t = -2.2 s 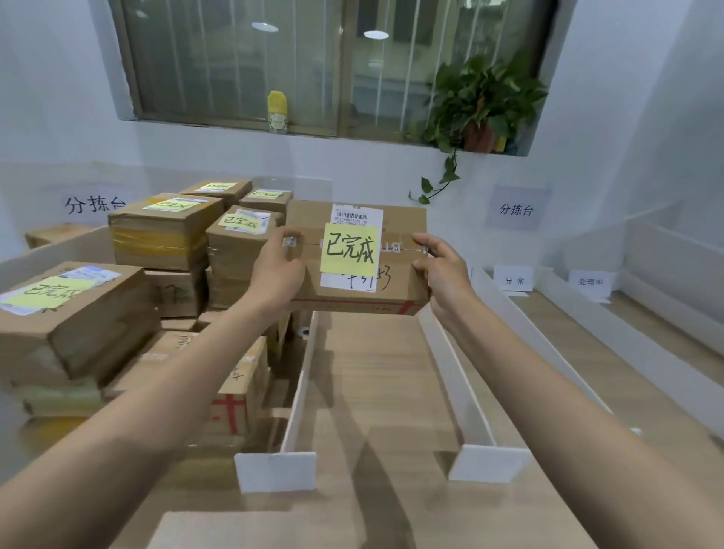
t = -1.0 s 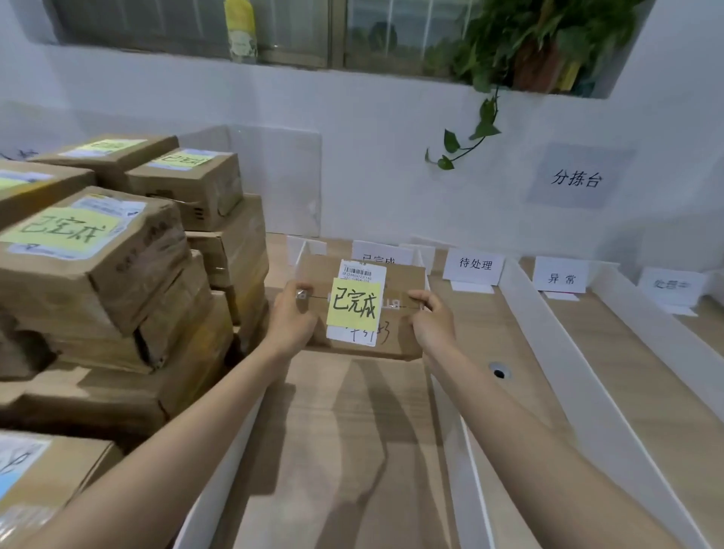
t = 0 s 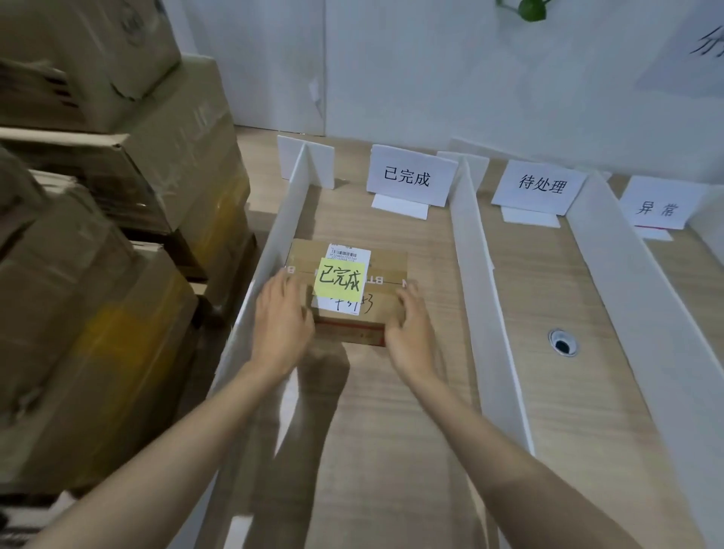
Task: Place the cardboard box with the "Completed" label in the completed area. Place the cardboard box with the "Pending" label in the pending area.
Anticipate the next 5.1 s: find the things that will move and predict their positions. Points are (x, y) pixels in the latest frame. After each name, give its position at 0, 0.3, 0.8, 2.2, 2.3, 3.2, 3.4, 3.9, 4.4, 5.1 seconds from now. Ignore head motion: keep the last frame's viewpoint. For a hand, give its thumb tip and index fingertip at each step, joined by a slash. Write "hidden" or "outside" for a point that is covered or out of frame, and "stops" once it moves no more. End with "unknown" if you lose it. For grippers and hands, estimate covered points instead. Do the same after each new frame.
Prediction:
cardboard box with yellow Completed (已完成) label and red tape: (345, 289) (343, 278) (340, 227) stops
left hand: (300, 305)/(299, 274) (310, 334)/(304, 286) (319, 262)/(311, 226) (261, 306)/(262, 241) (211, 384)/(216, 289) unknown
right hand: (395, 317)/(395, 286) (375, 351)/(374, 298) (367, 282)/(364, 238) (396, 316)/(386, 263) (407, 391)/(390, 319) unknown

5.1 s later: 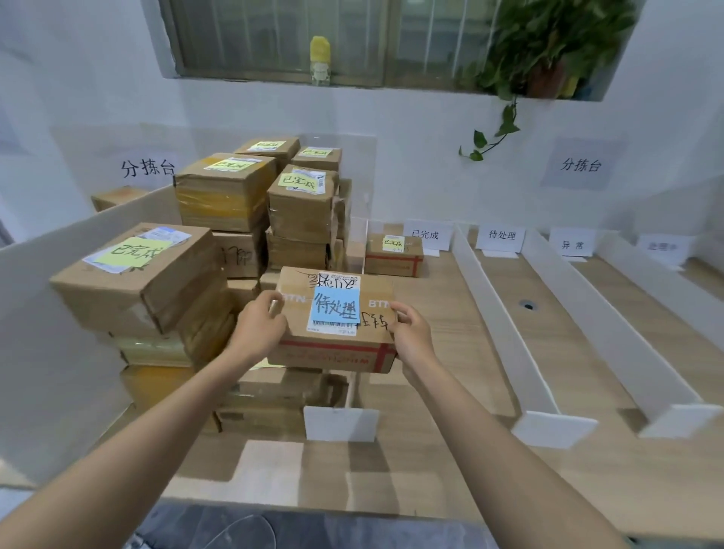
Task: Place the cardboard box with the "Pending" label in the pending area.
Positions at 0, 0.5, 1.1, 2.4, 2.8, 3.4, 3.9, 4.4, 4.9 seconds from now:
cardboard box with blue Pending (待处理) label: (334, 318) (452, 309) (544, 306) (521, 287) (507, 294) (505, 286) (493, 273) (488, 266) (509, 255)
left hand: (279, 315)/(282, 293) (418, 303)/(418, 284) (521, 290)/(524, 281) (519, 269)/(521, 263) (507, 279)/(504, 273) (515, 291)/(509, 272) (505, 277)/(497, 260) (502, 268)/(493, 255) (517, 235)/(508, 233)
right hand: (393, 324)/(383, 304) (532, 320)/(525, 299) (637, 320)/(632, 299) (573, 275)/(564, 267) (556, 283)/(549, 272) (540, 294)/(543, 275) (527, 279)/(526, 261) (524, 272)/(517, 259) (551, 234)/(544, 233)

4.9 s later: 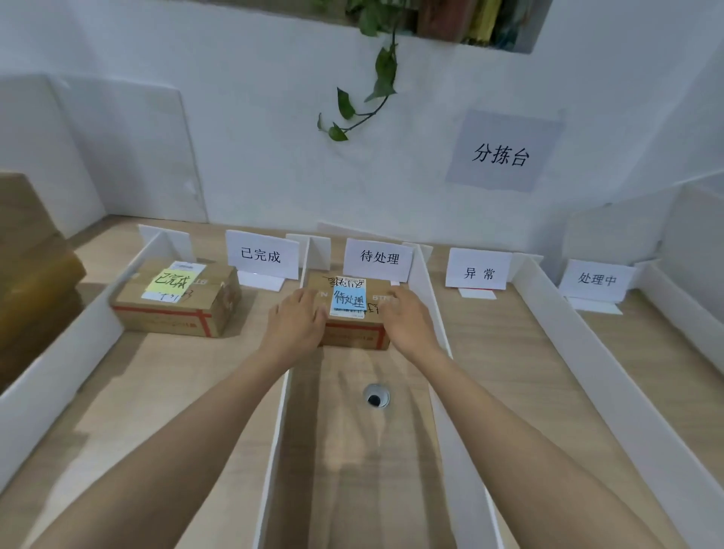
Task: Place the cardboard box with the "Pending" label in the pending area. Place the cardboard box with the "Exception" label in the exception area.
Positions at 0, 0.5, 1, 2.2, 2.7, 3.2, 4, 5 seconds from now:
flat cardboard box with yellow Exception (异常) label: outside outside outside outside outside outside outside (110, 490)
left hand: (321, 302)/(317, 292) (260, 291)/(257, 264) outside/(30, 360) unknown
right hand: (385, 301)/(380, 295) (365, 300)/(363, 277) (286, 464)/(294, 393) unknown

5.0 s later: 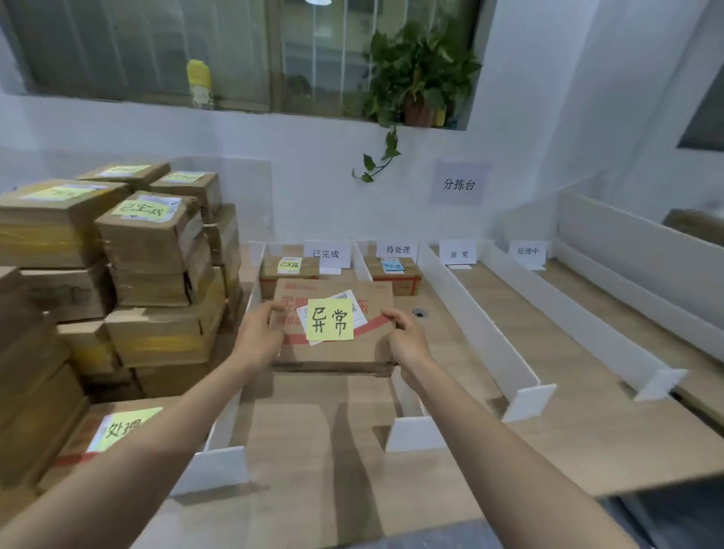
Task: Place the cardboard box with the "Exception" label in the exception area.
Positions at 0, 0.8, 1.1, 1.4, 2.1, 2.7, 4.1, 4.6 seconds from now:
flat cardboard box with yellow Exception (异常) label: (333, 325) (490, 324) (512, 306) (523, 298) (519, 298) (504, 313) (499, 299) (490, 283)
left hand: (280, 314)/(283, 308) (471, 317)/(474, 300) (496, 296)/(499, 280) (510, 286)/(511, 272) (533, 277)/(531, 273) (520, 296)/(513, 288) (515, 303)/(505, 286) (503, 289)/(495, 273)
right hand: (398, 337)/(379, 311) (593, 344)/(573, 318) (602, 315)/(585, 295) (606, 302)/(589, 283) (589, 285)/(579, 277) (565, 297)/(553, 289) (541, 301)/(538, 283) (526, 288)/(522, 271)

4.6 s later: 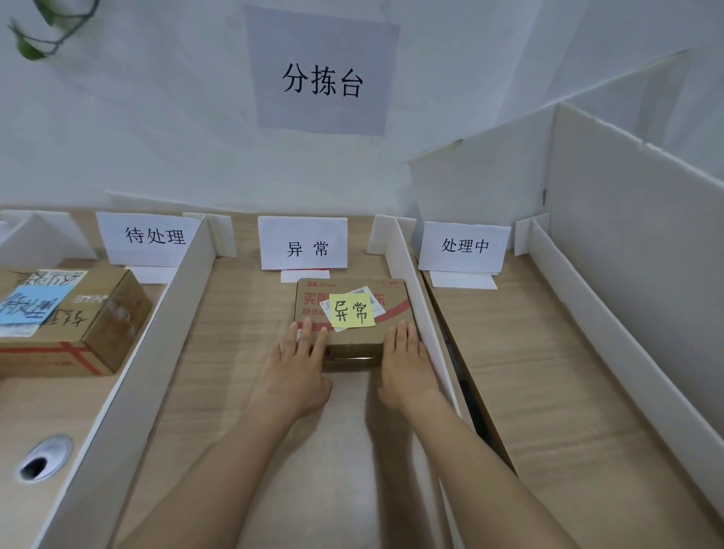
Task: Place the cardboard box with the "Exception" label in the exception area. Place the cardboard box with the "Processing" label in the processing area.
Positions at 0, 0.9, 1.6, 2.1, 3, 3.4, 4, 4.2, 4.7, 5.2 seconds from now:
flat cardboard box with yellow Exception (异常) label: (352, 318) (347, 298) stops
left hand: (327, 371)/(323, 323) (292, 308)/(290, 287) outside/(16, 291) unknown
right hand: (388, 368)/(394, 320) (351, 313)/(355, 300) (342, 332)/(324, 307) unknown

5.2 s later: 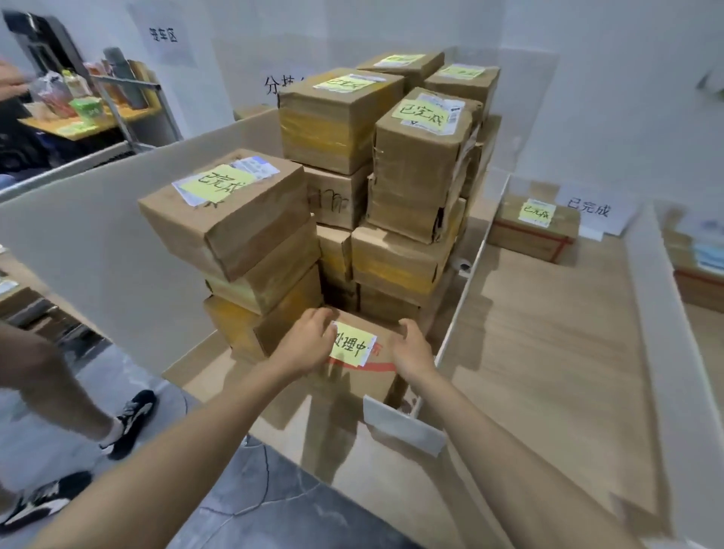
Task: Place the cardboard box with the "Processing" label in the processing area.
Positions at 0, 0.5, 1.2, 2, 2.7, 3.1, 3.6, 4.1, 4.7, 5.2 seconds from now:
flat cardboard box with yellow Processing (处理中) label: (355, 354) (356, 356) (358, 359) (362, 350) (370, 313) (443, 352) outside outside hidden hidden
left hand: (336, 318)/(332, 307) (329, 334)/(329, 332) (322, 325)/(322, 312) (322, 322)/(329, 322) (323, 294)/(329, 282) (376, 346)/(390, 318) outside unknown
right hand: (393, 333)/(402, 318) (383, 355)/(389, 343) (382, 353)/(400, 348) (402, 348)/(399, 342) (419, 332)/(424, 302) (525, 414)/(527, 358) outside unknown

